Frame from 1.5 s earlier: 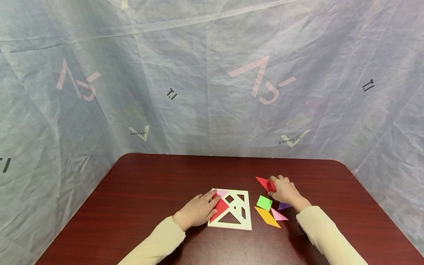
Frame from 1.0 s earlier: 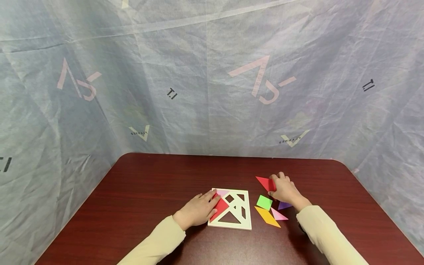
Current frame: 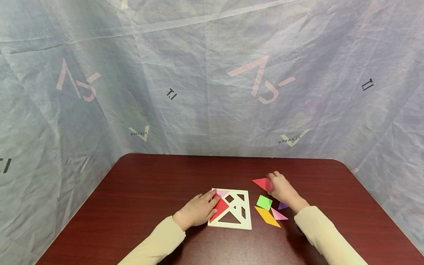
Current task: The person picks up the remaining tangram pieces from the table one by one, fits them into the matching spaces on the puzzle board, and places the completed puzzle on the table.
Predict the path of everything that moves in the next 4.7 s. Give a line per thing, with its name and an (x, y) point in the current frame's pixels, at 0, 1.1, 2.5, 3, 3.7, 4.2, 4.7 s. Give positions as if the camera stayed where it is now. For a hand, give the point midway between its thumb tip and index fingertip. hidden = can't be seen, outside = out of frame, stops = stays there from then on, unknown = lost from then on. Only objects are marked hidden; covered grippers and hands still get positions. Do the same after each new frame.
large red triangle tangram piece: (266, 184) (265, 184) (260, 189) (253, 195) (242, 205) (235, 210) (230, 215)
right hand: (269, 185) (267, 182) (264, 183) (256, 189) (245, 198) (237, 202) (231, 207)

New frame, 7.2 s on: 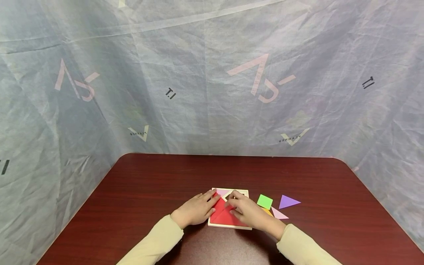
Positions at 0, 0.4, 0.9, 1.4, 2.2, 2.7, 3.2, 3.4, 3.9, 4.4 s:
right hand: (229, 211) (229, 211) (232, 212) (233, 216) (232, 218) (234, 214) (244, 208) (249, 207) (259, 208) (264, 213)

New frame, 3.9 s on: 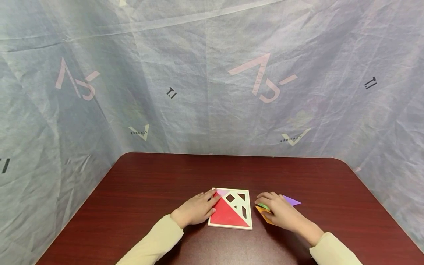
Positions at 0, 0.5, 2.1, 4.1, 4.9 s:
right hand: (259, 209) (264, 214) (265, 220) stops

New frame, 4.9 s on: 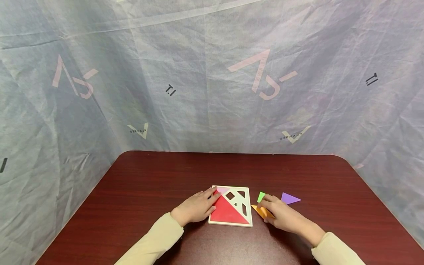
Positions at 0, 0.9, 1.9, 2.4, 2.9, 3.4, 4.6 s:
orange parallelogram tangram piece: (264, 212) (263, 213) (264, 212) (264, 210) (263, 207) (259, 205) (250, 204)
right hand: (262, 217) (262, 215) (262, 207) (262, 204) (260, 203) (255, 199) (248, 197)

